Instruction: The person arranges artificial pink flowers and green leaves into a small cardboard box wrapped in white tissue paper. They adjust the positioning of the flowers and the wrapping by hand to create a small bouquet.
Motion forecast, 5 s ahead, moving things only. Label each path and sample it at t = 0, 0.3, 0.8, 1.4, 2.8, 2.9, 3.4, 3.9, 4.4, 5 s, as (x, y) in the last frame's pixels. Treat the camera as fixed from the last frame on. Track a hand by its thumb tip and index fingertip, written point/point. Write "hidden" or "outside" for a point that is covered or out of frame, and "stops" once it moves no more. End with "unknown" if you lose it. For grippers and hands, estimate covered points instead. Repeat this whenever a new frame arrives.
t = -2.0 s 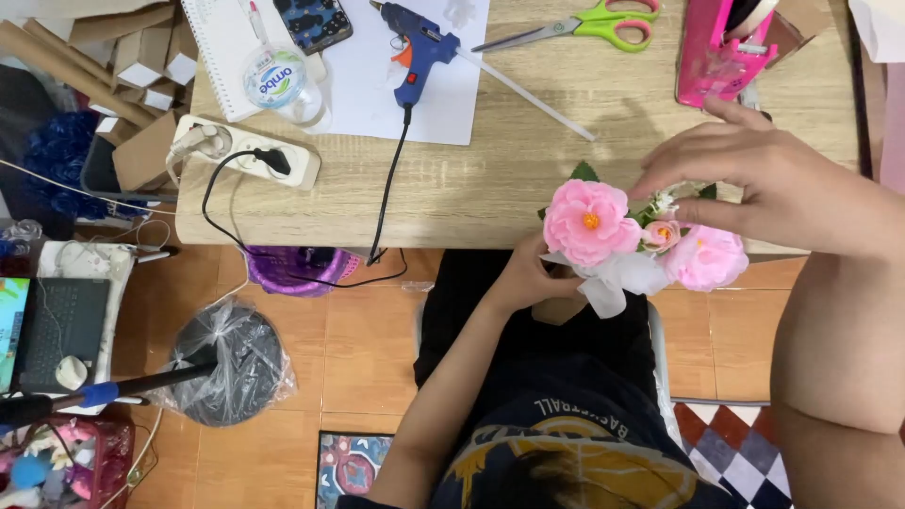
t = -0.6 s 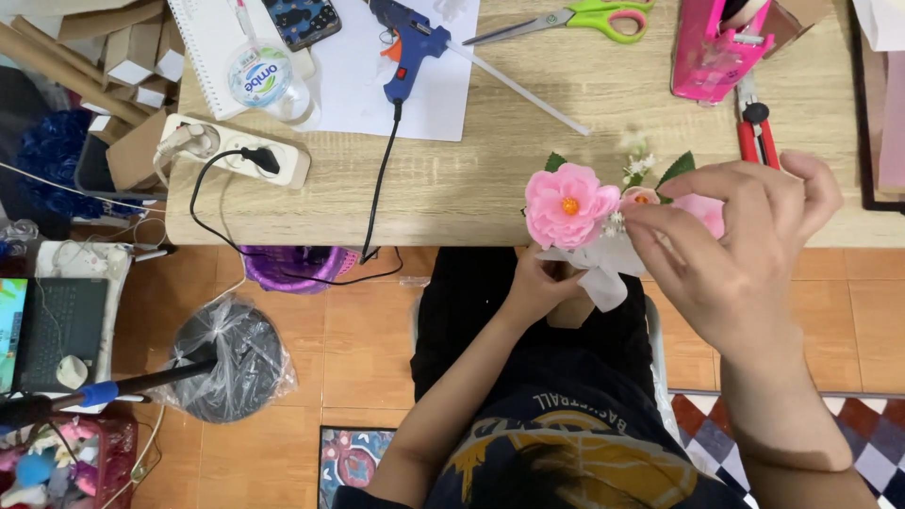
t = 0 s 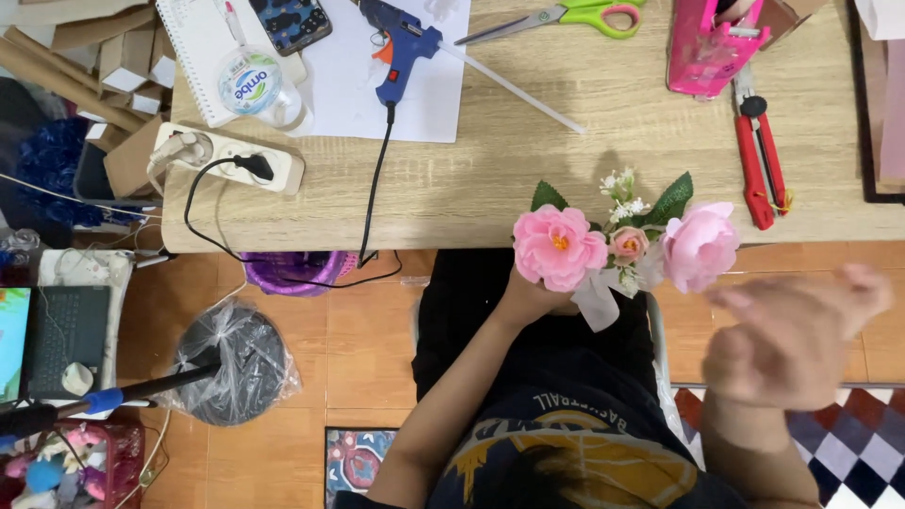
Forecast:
pink flower bouquet with white tissue and cardboard base: (608, 262) (614, 261) (608, 263) (628, 262) (632, 275) (629, 276) (613, 259) (634, 266) (617, 244) (605, 241)
left hand: (587, 282)/(571, 254) (587, 287)/(572, 249) (589, 297)/(574, 241) (595, 293)/(585, 251) (610, 300)/(602, 239) (601, 296)/(590, 227) (595, 297)/(588, 245) (597, 302)/(581, 237) (591, 288)/(580, 238) (591, 291)/(570, 232)
right hand: (736, 324)/(721, 300) (642, 234)/(638, 211) (665, 224)/(650, 178) (674, 187)/(692, 168) (654, 271)/(652, 220) (651, 296)/(634, 246) (649, 262)/(654, 230) (667, 221)/(671, 202) (741, 202)/(758, 199) (613, 225)/(628, 254)

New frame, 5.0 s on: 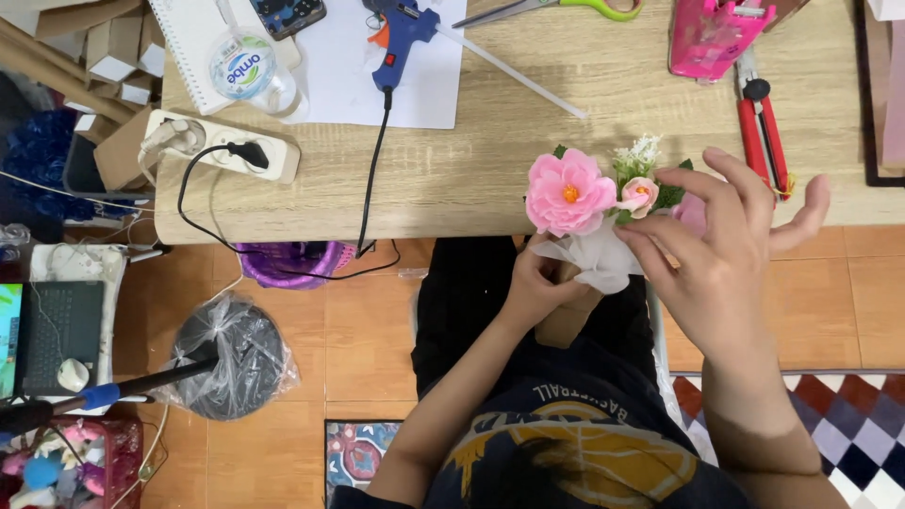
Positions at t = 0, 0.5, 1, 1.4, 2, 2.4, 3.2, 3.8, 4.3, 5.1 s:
pink flower bouquet with white tissue and cardboard base: (608, 229) (607, 224) (609, 238) (603, 241) (597, 241) (612, 245) (620, 242) (633, 239) (647, 252) (643, 248)
left hand: (593, 280)/(572, 221) (594, 278)/(570, 219) (594, 288)/(576, 256) (593, 288)/(567, 264) (585, 282)/(570, 267) (598, 285)/(582, 277) (601, 289)/(581, 258) (611, 292)/(589, 251) (615, 294)/(593, 250) (615, 293)/(587, 245)
right hand: (618, 212)/(633, 242) (670, 204)/(684, 213) (619, 225)/(641, 211) (620, 235)/(634, 227) (617, 260)/(609, 258) (654, 254)/(647, 251) (655, 244)/(664, 245) (673, 231)/(657, 242) (663, 239)/(686, 239) (679, 236)/(684, 258)

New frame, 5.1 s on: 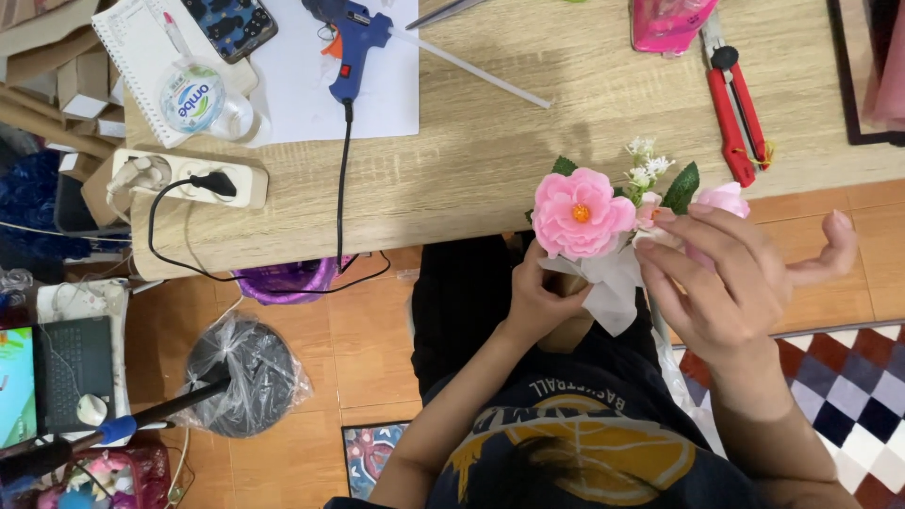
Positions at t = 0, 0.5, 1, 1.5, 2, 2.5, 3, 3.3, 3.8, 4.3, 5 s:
pink flower bouquet with white tissue and cardboard base: (617, 240) (617, 239) (604, 224) (594, 214) (585, 207) (571, 178) (560, 166) (559, 166) (560, 172) stops
left hand: (597, 285)/(564, 239) (601, 290)/(567, 242) (589, 276)/(555, 239) (582, 264)/(550, 216) (576, 259)/(541, 209) (567, 238)/(540, 198) (557, 221)/(533, 185) (554, 221)/(538, 191) (554, 226)/(538, 200) (557, 229)/(534, 188) (557, 232)/(534, 193)
right hand: (645, 229)/(651, 251) (657, 220)/(652, 238) (713, 278)/(708, 258) (595, 269)/(618, 238) (580, 257)/(599, 224) outside outside outside (690, 18)/outside (708, 46)/outside (729, 57)/(745, 32)

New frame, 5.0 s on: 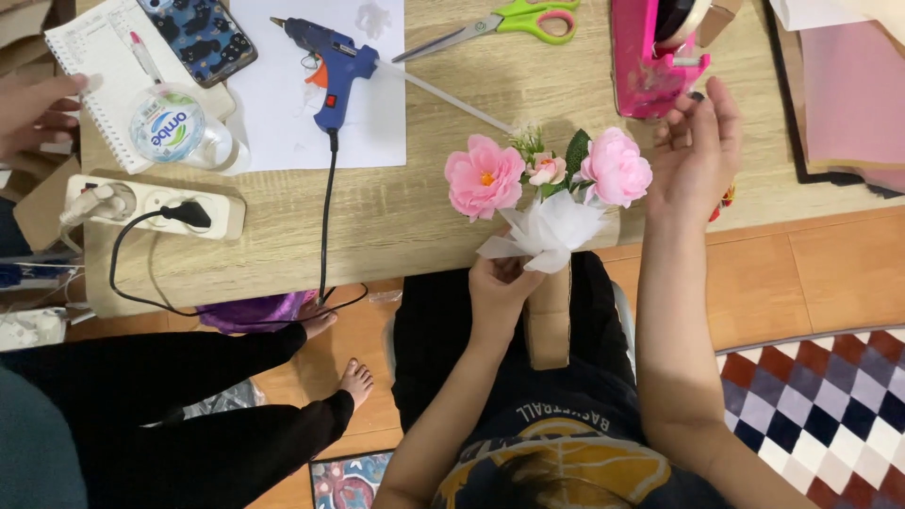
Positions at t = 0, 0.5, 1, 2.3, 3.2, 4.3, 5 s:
pink flower bouquet with white tissue and cardboard base: (549, 212) (551, 210) (551, 211) (549, 208) (547, 208) (546, 207) (562, 237)
pink tape dispenser: (653, 49) (653, 49) (653, 49) (655, 52) (652, 60) (650, 65) (646, 77)
left hand: (547, 265)/(521, 226) (549, 264)/(523, 225) (549, 265)/(519, 223) (549, 263)/(521, 224) (544, 259)/(527, 232) (545, 256)/(531, 229) (555, 281)/(531, 258)
right hand: (700, 106)/(713, 84) (700, 116)/(693, 109) (681, 77)/(675, 95) (667, 77)/(662, 86) (659, 79)/(658, 91) (657, 76)/(652, 84) (673, 66)/(666, 80)

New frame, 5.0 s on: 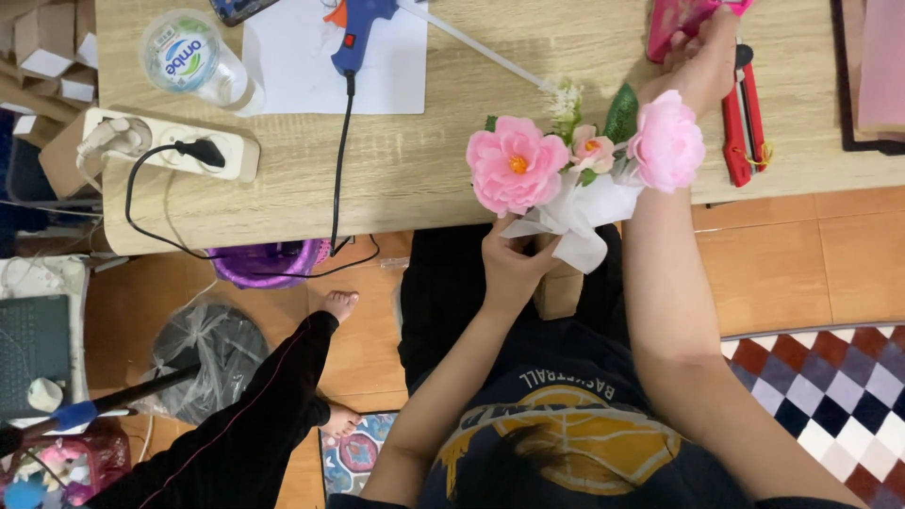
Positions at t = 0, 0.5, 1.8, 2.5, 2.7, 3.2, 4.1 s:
pink flower bouquet with white tissue and cardboard base: (580, 192) (564, 181) (573, 172) (584, 173) (590, 176) (585, 172) (577, 171)
pink tape dispenser: (684, 18) (700, 7) (669, 20) stops
left hand: (569, 238)/(546, 213) (560, 236)/(524, 187) (571, 230)/(556, 205) (579, 226)/(546, 185) (579, 229)/(545, 188) (574, 225)/(542, 186) (591, 252)/(536, 176)
right hand: (716, 9)/(706, 24) (709, 23)/(690, 53) (594, 234)/(627, 188) (599, 221)/(627, 177) (602, 221)/(632, 173) (593, 218)/(625, 169) (583, 218)/(625, 161)

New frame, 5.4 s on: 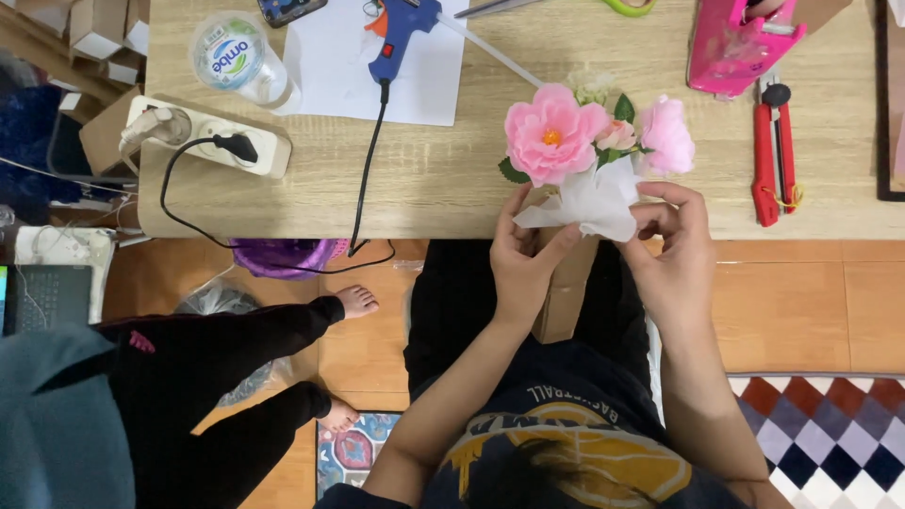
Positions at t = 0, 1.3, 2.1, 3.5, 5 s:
pink flower bouquet with white tissue and cardboard base: (597, 178) (621, 202) (591, 264) (540, 249) (529, 236)
left hand: (583, 230)/(530, 185) (567, 246)/(552, 205) (567, 296)/(553, 293) (526, 230)/(522, 244) (520, 207)/(530, 213)
right hand: (608, 222)/(642, 188) (567, 249)/(576, 257) (550, 260)/(577, 237) (523, 293)/(559, 254) (547, 216)/(555, 238)

